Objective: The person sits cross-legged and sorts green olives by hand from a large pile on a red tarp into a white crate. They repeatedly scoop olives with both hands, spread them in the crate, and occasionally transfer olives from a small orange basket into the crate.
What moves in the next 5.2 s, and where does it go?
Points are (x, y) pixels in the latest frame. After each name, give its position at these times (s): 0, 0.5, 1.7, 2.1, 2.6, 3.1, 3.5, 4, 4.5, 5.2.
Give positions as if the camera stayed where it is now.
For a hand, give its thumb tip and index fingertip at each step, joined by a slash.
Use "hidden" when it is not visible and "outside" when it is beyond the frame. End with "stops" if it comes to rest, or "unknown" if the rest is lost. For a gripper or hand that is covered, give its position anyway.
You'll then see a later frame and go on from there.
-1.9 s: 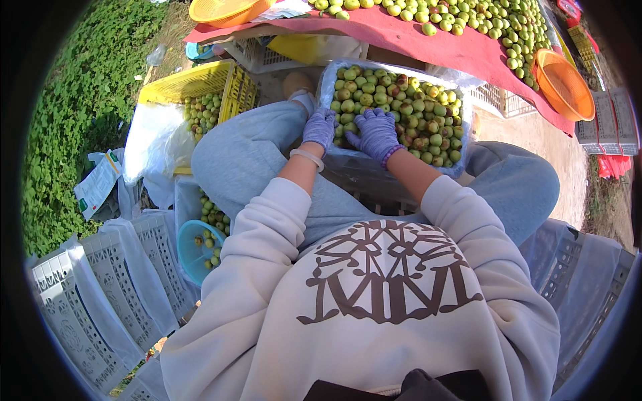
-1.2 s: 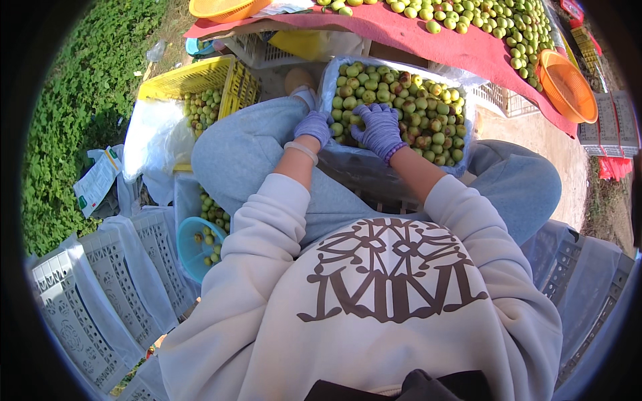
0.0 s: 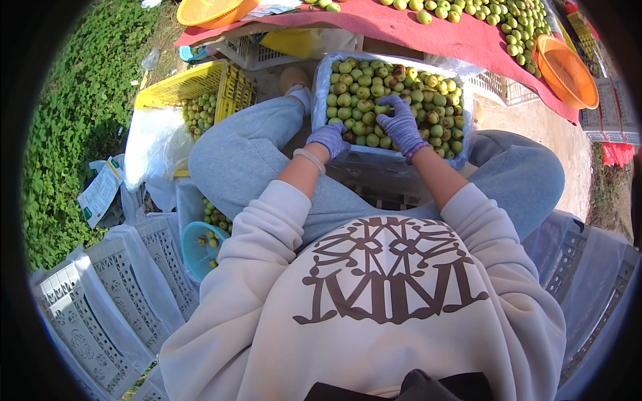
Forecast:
small green fruit: (382, 109) (366, 117) (359, 108) (360, 108) hidden hidden hidden hidden hidden hidden
left hand: (349, 145)/(341, 132) (354, 139)/(341, 129) (352, 139)/(340, 137) (354, 140)/(345, 136) (332, 126)/(326, 117) (330, 129)/(325, 118) (340, 110)/(334, 89) (351, 122)/(341, 93) (355, 117)/(349, 94) (362, 110)/(355, 89)
right hand: (378, 117)/(380, 103) (363, 124)/(366, 106) (353, 114)/(362, 99) (355, 115)/(364, 102) (346, 139)/(349, 125) (343, 138)/(345, 122) (357, 117)/(357, 102) (357, 120)/(363, 106) (373, 100)/(378, 88) (371, 88)/(364, 76)

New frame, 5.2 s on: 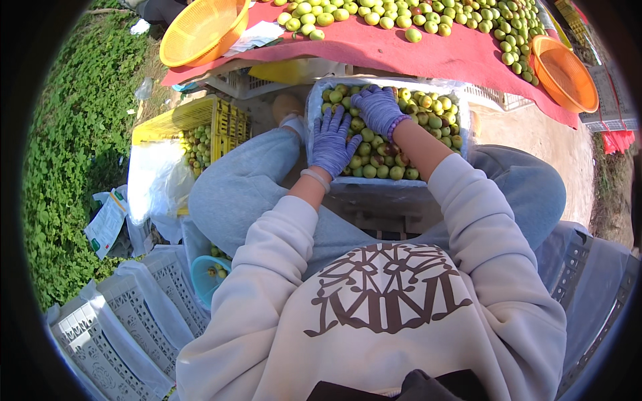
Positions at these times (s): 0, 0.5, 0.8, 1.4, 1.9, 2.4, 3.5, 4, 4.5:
left hand: (356, 137)/(348, 116) (359, 137)/(352, 121) (361, 140)/(354, 122) (361, 138)/(355, 120) (356, 132)/(349, 118) (345, 129)/(338, 105) (342, 125)/(328, 115) (343, 123)/(329, 117) (322, 120)/(316, 112)
right hand: (365, 114)/(356, 101) (370, 120)/(354, 108) (360, 117)/(359, 106) (362, 117)/(358, 99) (359, 112)/(356, 100) (355, 129)/(360, 112) (360, 123)/(360, 114) (362, 123)/(362, 114) (366, 122)/(366, 114)

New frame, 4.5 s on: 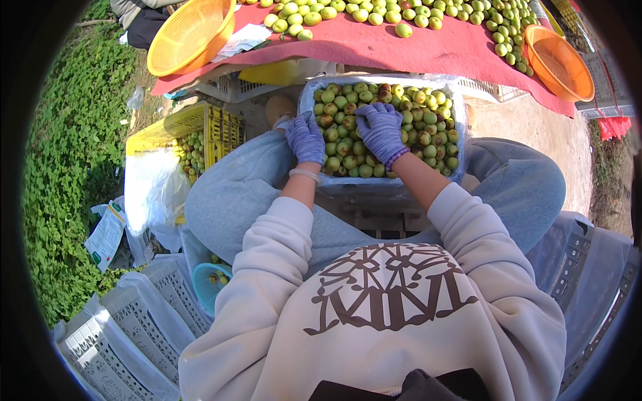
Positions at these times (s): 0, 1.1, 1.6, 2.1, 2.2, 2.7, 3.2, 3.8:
left hand: (315, 121)/(309, 112) (336, 120)/(323, 104) (333, 121)/(319, 106) (331, 117)/(313, 99) (339, 118)/(325, 95) (364, 135)/(353, 105) (358, 120)/(347, 98) (360, 105)/(364, 92)
right hand: (359, 120)/(359, 113) (330, 86)/(328, 85) (325, 87)/(332, 82) (406, 100)/(402, 87) (399, 101)/(393, 84) (385, 110)/(388, 92) (381, 108)/(383, 96) (377, 91)/(384, 88)

